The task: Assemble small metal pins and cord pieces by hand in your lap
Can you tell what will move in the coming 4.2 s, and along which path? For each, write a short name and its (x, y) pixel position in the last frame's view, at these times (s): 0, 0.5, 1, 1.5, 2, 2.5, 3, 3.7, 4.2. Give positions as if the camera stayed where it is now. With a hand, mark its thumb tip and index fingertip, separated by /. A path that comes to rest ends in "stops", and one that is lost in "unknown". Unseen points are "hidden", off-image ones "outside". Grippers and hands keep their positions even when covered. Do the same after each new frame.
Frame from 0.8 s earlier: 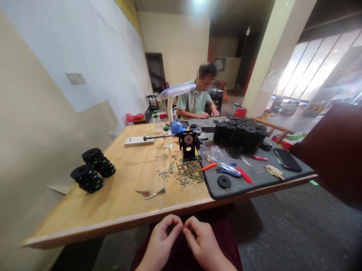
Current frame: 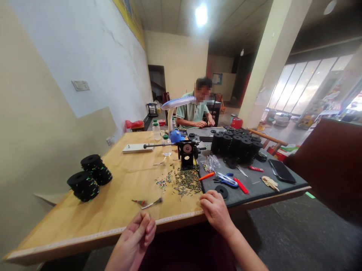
grey bead bundle with white stem: (154, 202) (154, 202) (154, 202) (154, 202) (154, 202) (154, 202) (158, 200) (173, 244) (175, 247)
left hand: (151, 217)/(148, 225) (161, 218)/(162, 229) (167, 239)/(169, 249) (167, 232)/(166, 242) (169, 237)/(172, 243) (171, 237)/(171, 246) (152, 204)/(159, 196) (180, 240)/(175, 244) (183, 244)/(173, 249)
right hand: (202, 204)/(200, 206) (210, 203)/(205, 200) (170, 248)/(167, 241) (185, 233)/(181, 230) (170, 243)/(167, 235) (175, 246)/(175, 256) (185, 227)/(189, 237) (182, 234)/(185, 244) (178, 235)/(183, 245)

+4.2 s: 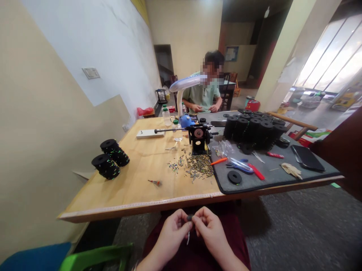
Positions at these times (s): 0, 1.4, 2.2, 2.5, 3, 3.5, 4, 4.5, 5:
grey bead bundle with white stem: (189, 224) (183, 220) (187, 222) (188, 224) (186, 224) (186, 224) (188, 225) (185, 223) (182, 217)
left hand: (196, 222)/(187, 224) (193, 216)/(189, 219) (196, 220)/(192, 224) (198, 226)/(194, 225) (196, 225)/(192, 226) (197, 226)/(195, 222) (198, 226)/(193, 228) (197, 225)/(193, 229) (192, 215)/(190, 216)
right hand: (191, 214)/(196, 222) (190, 221)/(197, 231) (194, 216)/(197, 222) (198, 213)/(201, 222) (196, 212)/(200, 222) (198, 212)/(201, 221) (197, 213)/(201, 222) (197, 213)/(200, 222) (192, 228)/(197, 233)

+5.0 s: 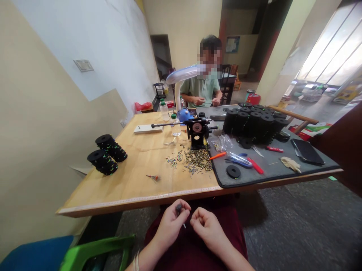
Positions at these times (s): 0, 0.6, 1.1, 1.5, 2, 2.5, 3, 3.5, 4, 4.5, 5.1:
grey bead bundle with white stem: (180, 212) (170, 212) (174, 211) (176, 211) (176, 214) (170, 193) (171, 176) stops
orange bead bundle with thin stem: (154, 178) (154, 178) (154, 178) (154, 178) (154, 178) (154, 178) (154, 178) (154, 178) (177, 206) (187, 213) (188, 213)
left hand: (190, 209)/(189, 210) (183, 210)/(182, 210) (189, 206)/(186, 214) (191, 207)/(188, 215) (188, 212)/(187, 218) (177, 191)/(178, 195) (159, 174)/(165, 165) (153, 178)/(157, 180) (181, 211)/(177, 211) (191, 217)/(184, 220) (193, 216)/(185, 219)
right hand: (191, 221)/(195, 226) (197, 213)/(201, 218) (195, 212)/(197, 219) (208, 200)/(205, 190) (189, 215)/(185, 209) (196, 209)/(202, 216) (201, 205)/(204, 212) (201, 204)/(203, 211) (193, 208)/(195, 216) (190, 209)/(193, 217) (189, 210)/(193, 217)

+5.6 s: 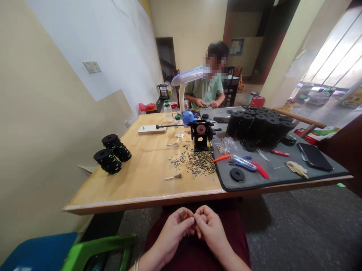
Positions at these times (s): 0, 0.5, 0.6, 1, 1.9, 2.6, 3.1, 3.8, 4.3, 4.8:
orange bead bundle with thin stem: (186, 216) (184, 213) (184, 213) (185, 215) (186, 219) (179, 210) (167, 201) (174, 209) (179, 215) (165, 196)
left hand: (196, 219)/(192, 219) (193, 215)/(190, 218) (194, 215)/(191, 218) (195, 215)/(192, 219) (195, 224)/(193, 224) (191, 212)/(191, 212) (179, 200)/(178, 202) (190, 208)/(187, 214) (192, 212)/(191, 220) (172, 194)/(171, 195)
right hand: (193, 212)/(197, 219) (193, 213)/(197, 223) (193, 213)/(197, 223) (194, 210)/(197, 220) (198, 207)/(201, 216) (192, 225)/(196, 229) (201, 222)/(205, 225) (202, 213)/(201, 219) (193, 214)/(191, 210) (198, 217)/(202, 224)

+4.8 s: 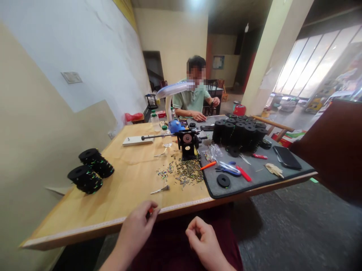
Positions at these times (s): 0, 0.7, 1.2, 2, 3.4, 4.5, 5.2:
grey bead bundle with white stem: (162, 189) (162, 189) (162, 189) (162, 189) (160, 189) (186, 231) (180, 229)
orange bead bundle with thin stem: (150, 212) (144, 200) stops
left hand: (158, 208)/(157, 210) (178, 190)/(182, 191) (180, 188)/(181, 192) (180, 187)/(183, 190) (158, 189)/(160, 185) (193, 228)/(186, 232) (192, 225)/(188, 231)
right hand: (186, 230)/(190, 237) (199, 215)/(202, 223) (205, 214)/(207, 222) (228, 209)/(233, 217) unknown

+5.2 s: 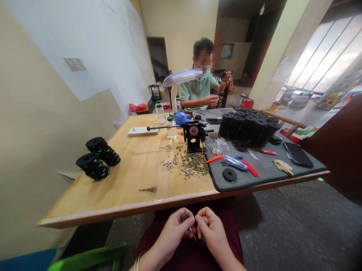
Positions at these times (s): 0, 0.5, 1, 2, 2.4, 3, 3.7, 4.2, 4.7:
grey bead bundle with white stem: (187, 221) (186, 219) (186, 220) (186, 219) (181, 216) (177, 219) (182, 216) (184, 216) (191, 225)
left hand: (198, 216)/(193, 221) (195, 214)/(192, 218) (196, 215)/(193, 220) (197, 221)/(195, 225) (193, 214)/(192, 215) (193, 218)/(191, 217) (196, 215)/(194, 221) (193, 220)/(189, 215) (198, 222)/(189, 225)
right hand: (196, 214)/(199, 221) (195, 217)/(199, 228) (195, 216)/(198, 226) (199, 213)/(201, 222) (194, 228)/(197, 232) (198, 220)/(203, 227) (197, 216)/(194, 209) (200, 212)/(204, 220) (197, 215)/(201, 223)

